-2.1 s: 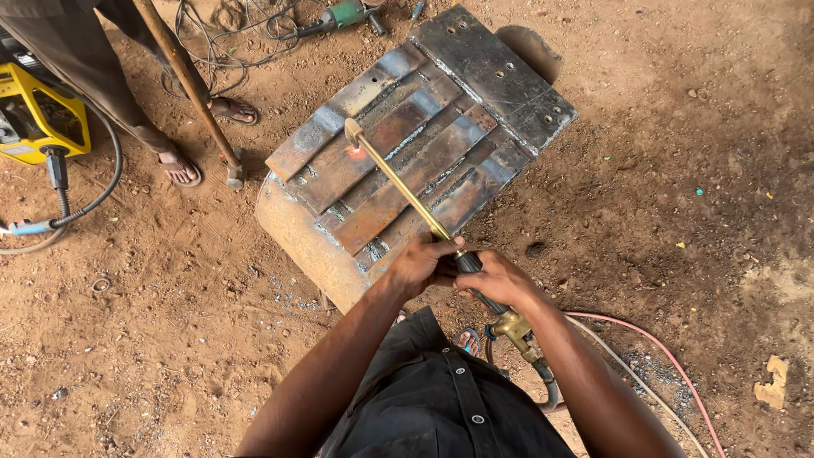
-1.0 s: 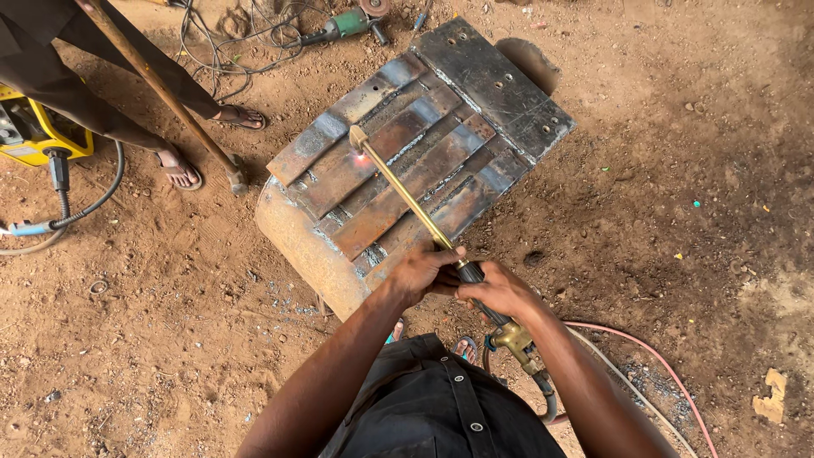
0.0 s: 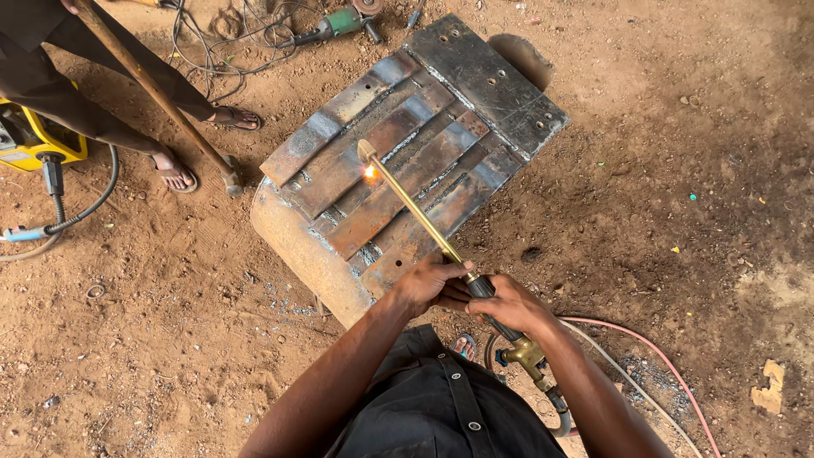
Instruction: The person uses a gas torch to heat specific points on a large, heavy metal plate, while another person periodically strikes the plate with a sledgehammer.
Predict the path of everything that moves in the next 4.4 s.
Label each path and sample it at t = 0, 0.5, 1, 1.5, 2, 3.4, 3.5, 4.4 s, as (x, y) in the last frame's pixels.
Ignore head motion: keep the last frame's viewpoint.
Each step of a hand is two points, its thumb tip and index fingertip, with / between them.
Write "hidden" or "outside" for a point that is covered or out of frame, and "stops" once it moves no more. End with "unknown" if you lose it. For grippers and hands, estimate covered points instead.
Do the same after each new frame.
brass gas torch with black handle: (450, 253) (431, 235) (444, 250) (439, 243) (435, 238) (441, 246) (446, 250) (431, 239)
left hand: (470, 263)/(467, 276) (449, 242)/(446, 256) (462, 259)/(460, 271) (457, 253)/(455, 266) (453, 247)/(451, 260) (458, 254)/(457, 269) (463, 261)/(464, 276) (446, 247)/(444, 262)
right hand: (471, 310)/(476, 308) (450, 289)/(455, 284) (466, 308)/(472, 305) (461, 299)/(466, 297) (457, 295)/(461, 291) (463, 302)/(469, 300) (467, 308)/(474, 306) (449, 293)/(453, 288)

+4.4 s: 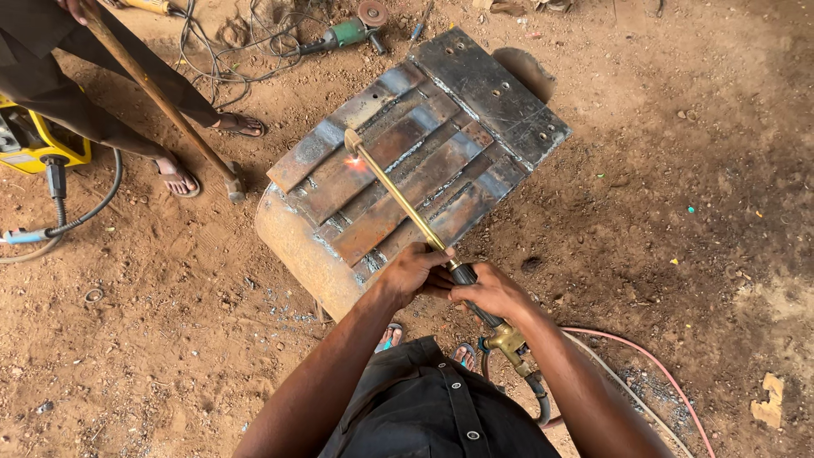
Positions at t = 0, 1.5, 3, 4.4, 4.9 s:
brass gas torch with black handle: (436, 242) (446, 251) (451, 255) (449, 259) (431, 244)
left hand: (452, 249)/(449, 264) (463, 259)/(460, 270) (469, 265)/(468, 278) (466, 269)/(462, 277) (446, 250)/(445, 264)
right hand: (454, 296)/(457, 291) (467, 307)/(473, 306) (471, 312)/(476, 311) (467, 316)/(473, 315) (450, 299)/(454, 295)

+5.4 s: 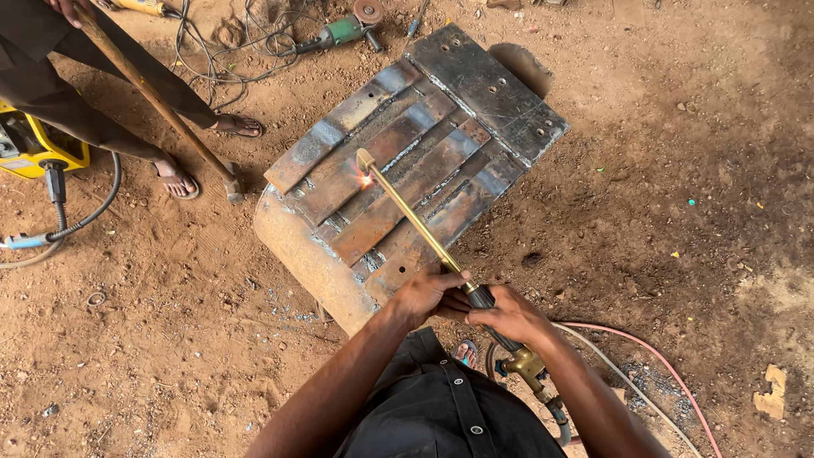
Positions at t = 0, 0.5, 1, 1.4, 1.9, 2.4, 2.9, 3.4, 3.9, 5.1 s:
brass gas torch with black handle: (450, 263) (440, 250) (434, 240) (433, 240) (439, 238) (439, 239) (443, 242) (444, 243) (449, 247) (450, 254)
left hand: (468, 273)/(465, 283) (454, 258)/(451, 268) (447, 247)/(447, 261) (447, 246)/(446, 261) (454, 245)/(452, 260) (454, 245)/(453, 261) (457, 248)/(456, 264) (460, 251)/(457, 266) (465, 256)/(462, 270) (466, 262)/(462, 273)
right hand: (471, 320)/(477, 318) (459, 305)/(466, 304) (453, 295)/(458, 290) (453, 294)/(456, 289) (458, 293)/(460, 290) (458, 294)/(460, 291) (461, 297)/(462, 292) (464, 300)/(464, 294) (468, 305)/(470, 301) (471, 311)/(475, 311)

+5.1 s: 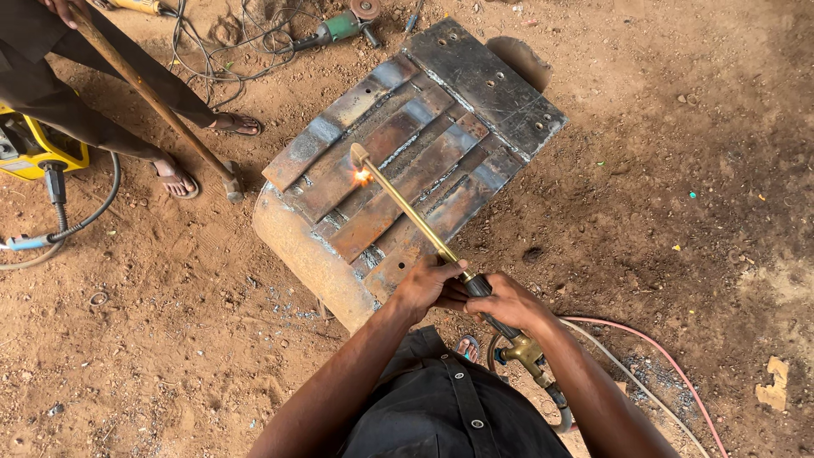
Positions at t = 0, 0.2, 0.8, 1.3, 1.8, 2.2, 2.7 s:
brass gas torch with black handle: (448, 253) (441, 245) (432, 236) (432, 235) (432, 238) (435, 242) (442, 245)
left hand: (463, 261)/(460, 272) (456, 252)/(454, 266) (446, 241)/(446, 258) (445, 239)/(445, 256) (447, 245)/(447, 259) (450, 248)/(449, 262) (457, 254)/(454, 264)
right hand: (470, 310)/(474, 310) (462, 300)/(464, 299) (452, 290)/(455, 286) (452, 289)/(454, 285) (456, 293)/(458, 287) (457, 296)/(458, 291) (464, 300)/(466, 294)

